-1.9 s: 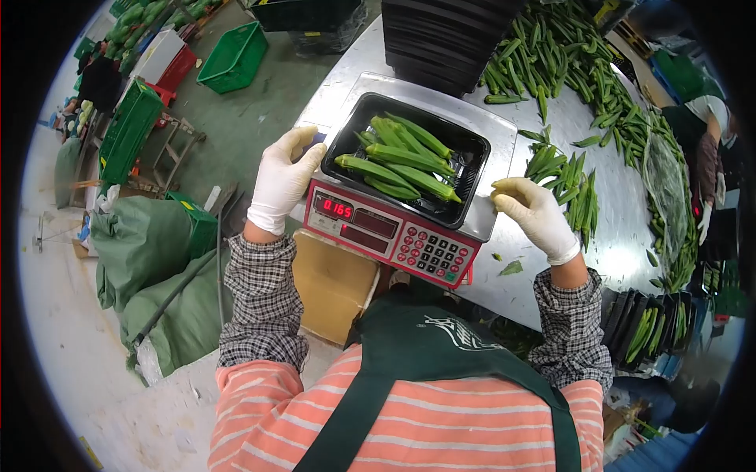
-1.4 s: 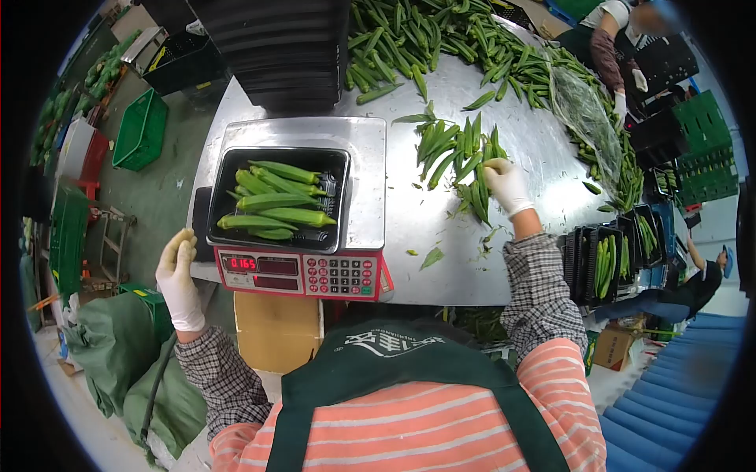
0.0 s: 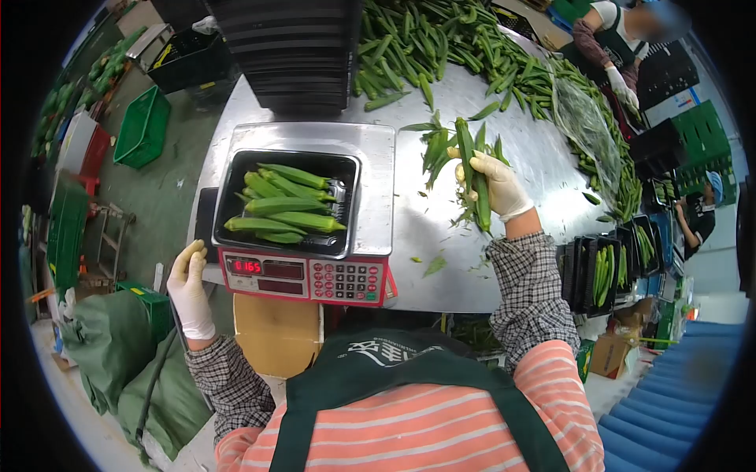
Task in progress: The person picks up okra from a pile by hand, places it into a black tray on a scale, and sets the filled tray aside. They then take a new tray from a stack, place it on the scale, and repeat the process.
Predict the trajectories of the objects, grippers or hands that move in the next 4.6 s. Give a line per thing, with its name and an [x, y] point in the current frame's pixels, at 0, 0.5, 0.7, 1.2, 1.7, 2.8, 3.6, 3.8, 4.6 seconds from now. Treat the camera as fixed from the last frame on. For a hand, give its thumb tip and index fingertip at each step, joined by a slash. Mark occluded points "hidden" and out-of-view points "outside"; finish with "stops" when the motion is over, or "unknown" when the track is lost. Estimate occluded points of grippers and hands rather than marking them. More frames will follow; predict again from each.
black plastic tray: [287, 203] [287, 203] [287, 203] [287, 203] [287, 203] [643, 259] [593, 275] [600, 274] [631, 262]
stack of okra-filled trays: [592, 274] [592, 274] [592, 274] [592, 274] [592, 274] [592, 274] [580, 298] [585, 297] [611, 279]
stack of okra-filled trays: [643, 245] [643, 245] [643, 245] [643, 245] [643, 245] [643, 245] [643, 245] [615, 259] [640, 259]
stack of okra-filled trays: hidden hidden hidden hidden hidden [680, 271] [655, 250] [652, 252] [662, 255]
okra pod: [465, 151] [290, 176] [290, 176] [290, 176] [290, 176] [658, 264] [614, 287] [621, 287] [649, 273]
okra pod: [482, 201] [348, 133] [452, 162] [475, 200] [443, 198] stops
left hand: [196, 255]/[197, 243] [180, 283]/[179, 272] [170, 291]/[170, 281] [178, 263]/[178, 253] [179, 259]/[181, 248] [501, 218]/[504, 208] [593, 270]/[577, 267] [600, 269]/[588, 261] [627, 255]/[618, 246]
right hand: [473, 160]/[451, 153] [324, 158]/[320, 134] [437, 143]/[427, 141] [486, 182]/[474, 187] [456, 185]/[466, 169] [640, 297]/[634, 301] [645, 250]/[656, 246] [637, 254]/[647, 252] [654, 257]/[659, 264]

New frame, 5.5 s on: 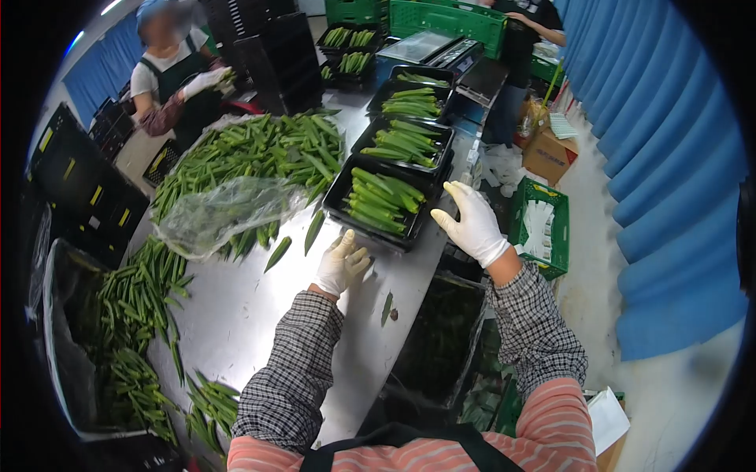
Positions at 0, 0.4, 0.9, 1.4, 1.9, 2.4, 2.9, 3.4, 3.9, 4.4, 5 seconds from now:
bunch of okra: hidden hidden [203, 430] [203, 430] [203, 430] [195, 424] [178, 415] [189, 394] [194, 377] [180, 347] [190, 373]
bunch of okra: hidden hidden [225, 393] [225, 393] [225, 392] [220, 402] [225, 371] [220, 381] [225, 402] [229, 367] [226, 407]
left hand: [345, 232]/[351, 237] [154, 369]/[139, 356] unknown
right hand: [435, 214]/[448, 185] [327, 393]/[318, 381] [305, 417]/[293, 410] [302, 416]/[291, 410] [229, 394]/[225, 385] [225, 413]/[220, 398] [229, 389]/[231, 384] [225, 396]/[219, 388] [227, 403]/[213, 390] [216, 380]/[216, 368] [229, 408]/[215, 400]

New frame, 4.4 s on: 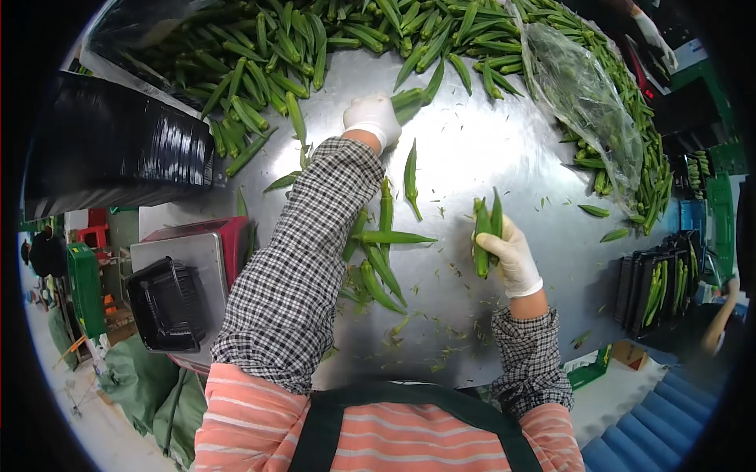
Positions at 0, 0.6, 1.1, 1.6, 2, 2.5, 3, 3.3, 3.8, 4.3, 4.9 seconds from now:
okra pod: [323, 288] [323, 288] [323, 288] [323, 288] [323, 288] [323, 288] [336, 290] [334, 298] [352, 215] [397, 305] [327, 320]
bunch of okra: [404, 106] [391, 146] [344, 156] [168, 315] [169, 309] stops
bunch of okra: [487, 232] [392, 234] [465, 245] [184, 294] [160, 281] stops
pair of okra pods: hidden hidden hidden hidden hidden [381, 252] [381, 252] [381, 252] [412, 227] [413, 230] [376, 287]
left hand: [393, 129]/[377, 106] [368, 158]/[374, 135] [362, 190]/[367, 167] [161, 369]/[152, 335] [139, 356]/[149, 337] [270, 369]/[269, 344] [323, 299]/[324, 290] [319, 304]/[321, 294] [350, 241]/[336, 224] [379, 312]/[387, 295] [277, 317]/[294, 302]
right hand: [477, 237]/[473, 213] [416, 255]/[411, 228] [468, 276]/[453, 246] [173, 375]/[158, 329] [155, 299]/[149, 274] [418, 204]/[421, 196] [538, 409]/[539, 404] [467, 330]/[468, 320] [423, 251]/[419, 243] [414, 251]/[396, 245] [367, 331]/[353, 303]

